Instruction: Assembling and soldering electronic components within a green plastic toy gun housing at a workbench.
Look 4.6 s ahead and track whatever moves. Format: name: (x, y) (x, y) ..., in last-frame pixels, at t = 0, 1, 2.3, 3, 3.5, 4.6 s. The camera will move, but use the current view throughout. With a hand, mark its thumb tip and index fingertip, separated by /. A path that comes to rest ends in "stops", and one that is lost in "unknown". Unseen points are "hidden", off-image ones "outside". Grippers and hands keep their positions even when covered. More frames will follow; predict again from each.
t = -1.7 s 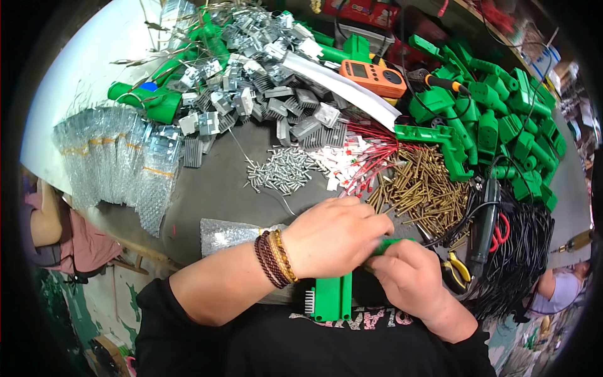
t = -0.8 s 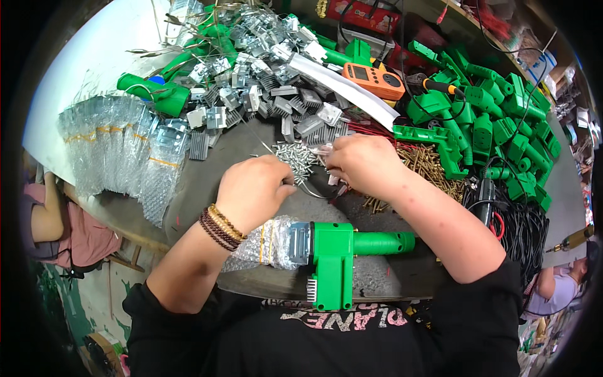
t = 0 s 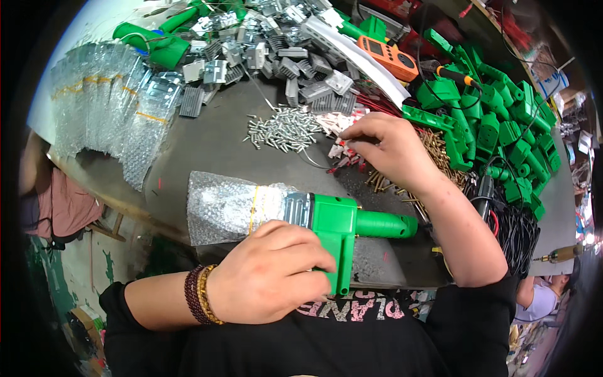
green gun-shaped tool with bubble-wrapped plate and cord: (334, 226) (331, 228) (329, 230) (317, 229) (321, 249) (315, 272)
dark electric screwdriver: (483, 196) (483, 196) (483, 196) (473, 215) (565, 248) (516, 207)
left hand: (316, 296)/(321, 290) (251, 139)/(247, 133) (324, 199)/(320, 194) (336, 163)/(339, 153) (397, 218)/(393, 211) (362, 242)/(385, 217)
right hand: (352, 147)/(345, 135) (370, 280)/(350, 270) (390, 241)/(400, 231) (464, 219)/(485, 204) (575, 244)/(577, 221) (482, 240)/(476, 177)

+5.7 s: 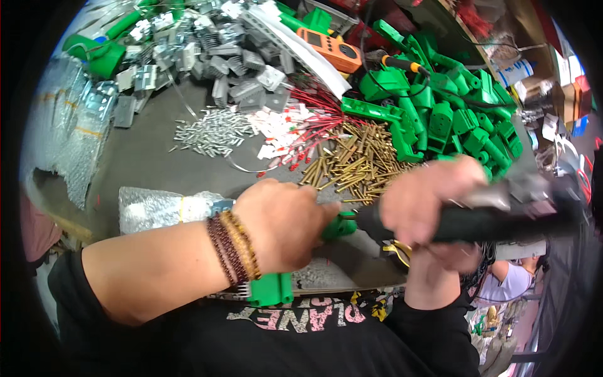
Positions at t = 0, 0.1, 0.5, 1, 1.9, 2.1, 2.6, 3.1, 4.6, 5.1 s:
green gun-shaped tool with bubble-wrapped plate and cord: (270, 282) (287, 270) (297, 258) (306, 258) (297, 272) (285, 243) (283, 251) (282, 247) (274, 249) (276, 249)
dark electric screwdriver: (476, 219) (482, 272) (433, 333) (450, 336) (512, 311) (440, 221) (386, 137) (447, 208) (401, 245) (395, 246)
left hand: (312, 244)/(325, 210) (319, 225)/(325, 199) (322, 211)/(325, 192) (324, 213)/(321, 199) (319, 219)/(311, 194) (267, 236)/(264, 209) (275, 236)/(277, 206) (246, 265)/(275, 211) (240, 262)/(263, 208) (243, 262)/(265, 208)
right hand: (445, 289)/(435, 207) (503, 330)/(504, 296) (380, 375)/(375, 336) outside/(470, 376) unknown

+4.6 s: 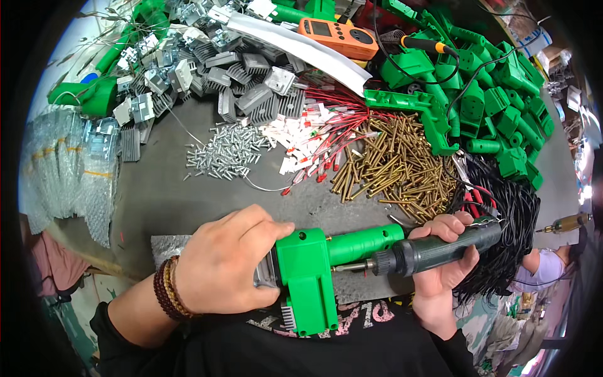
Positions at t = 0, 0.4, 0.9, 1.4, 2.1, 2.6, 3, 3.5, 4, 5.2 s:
green gun-shaped tool with bubble-wrapped plate and cord: (304, 264) (305, 263) (306, 266) (303, 264) (303, 262) (306, 267) (303, 262) (307, 261) (304, 265) (314, 255)
dark electric screwdriver: (435, 251) (426, 254) (437, 265) (448, 223) (429, 211) (434, 210) (409, 215) (395, 215) (388, 223) (485, 197)
left hand: (270, 282)/(287, 228) (273, 281)/(289, 227) (275, 285)/(293, 229) (270, 281)/(292, 230) (271, 282)/(309, 220) (275, 281)/(305, 233) (290, 274)/(279, 217) (302, 270)/(281, 230) (301, 272)/(280, 227) (255, 299)/(248, 240)
right hand: (475, 257)/(473, 220) (467, 264)/(463, 230) (473, 287)/(486, 235) (485, 238)/(479, 196) (473, 226)/(467, 194) (472, 227)/(466, 196) (473, 221)/(466, 184) (474, 215)/(467, 186) (473, 216)/(469, 182) (475, 186)/(473, 173)

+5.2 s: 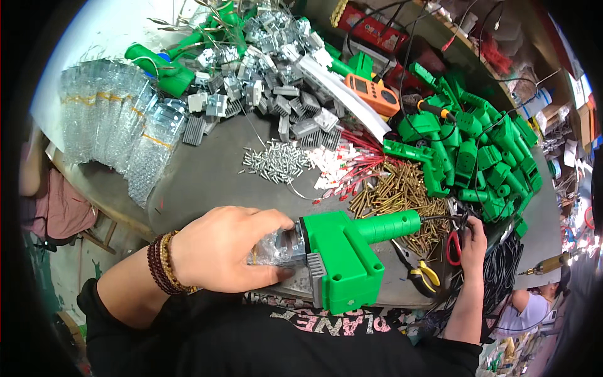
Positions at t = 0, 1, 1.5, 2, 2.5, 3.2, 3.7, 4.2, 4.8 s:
green gun-shaped tool with bubble-wrapped plate and cord: (334, 247) (148, 282) (122, 312) hidden hidden hidden hidden hidden hidden
dark electric screwdriver: (467, 231) hidden hidden (472, 249) (457, 231) stops
bubble-wrapped metal heating plate with white wires: (153, 149) (153, 149) (153, 149) (153, 149) (153, 149) (160, 129) (263, 247) (261, 245) (268, 244)
black plastic collar: hidden hidden hidden hidden hidden hidden (405, 264) (365, 268) (354, 273)
left hand: (279, 276)/(286, 227) (80, 266)/(86, 273) (161, 341)/(154, 333) (144, 373)/(164, 375) unknown
right hand: (464, 231)/(463, 219) (374, 279)/(381, 256) (445, 246)/(457, 232) (455, 272)/(467, 245) (454, 206)/(455, 195) (452, 200)/(454, 196) (425, 270)/(423, 264) (379, 281)/(373, 273) (362, 291)/(357, 281)

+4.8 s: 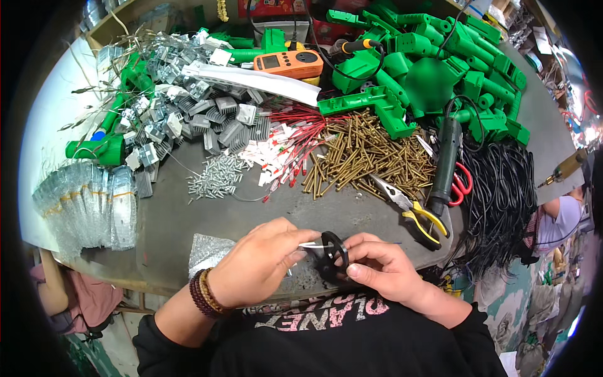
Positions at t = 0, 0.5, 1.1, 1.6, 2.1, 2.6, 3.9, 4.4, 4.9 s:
black plastic collar: (334, 254) (311, 252) (293, 261) (289, 263) hidden hidden (289, 250) (289, 250) hidden
green plastic housing half: hidden hidden (500, 124) (492, 126) (560, 167) (402, 310) (324, 310) (314, 297) (289, 264)
matching green plastic housing half: hidden hidden hidden hidden (405, 120) (365, 276) (418, 118) stops
left hand: (307, 258)/(315, 240) (309, 274)/(301, 227) (293, 276)/(293, 245) (293, 280)/(297, 242) (341, 273)/(309, 196) (333, 321)/(320, 234) (324, 318)/(302, 290) (281, 312)/(259, 274) (285, 284)/(265, 262)
right hand: (347, 272)/(340, 262) (323, 273)/(316, 255) (356, 242)/(362, 236) (496, 145)/(488, 116) (426, 185)/(449, 151) (348, 307)/(323, 234) (398, 186)/(395, 180) (409, 170)/(403, 164) (400, 249)/(412, 242)

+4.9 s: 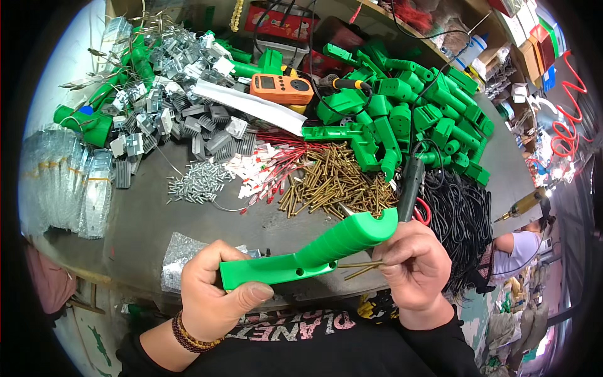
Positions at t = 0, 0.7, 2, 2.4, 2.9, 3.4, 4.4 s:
dark electric screwdriver: (410, 188) (410, 188) (410, 188) (410, 188) (405, 201) (461, 243) (397, 261)
bubble-wrapped metal heating plate with white wires: (188, 260) (188, 260) (198, 267) (199, 265) (199, 268) stops
green plastic housing half: (301, 262) (293, 264) (300, 250) (293, 244) (323, 250) (322, 256) (320, 250)
left hand: (270, 291)/(246, 270) (280, 295)/(252, 271) (282, 298)/(270, 251) (288, 301)/(272, 244) (306, 291)/(297, 252) (300, 294)/(293, 255) (301, 282)/(301, 253)
right hand: (371, 265)/(383, 258) (364, 277)/(383, 267) (336, 277)/(322, 257) (334, 273)/(315, 256) (397, 199)/(424, 181) (469, 262)/(465, 222) (423, 279)/(424, 243)

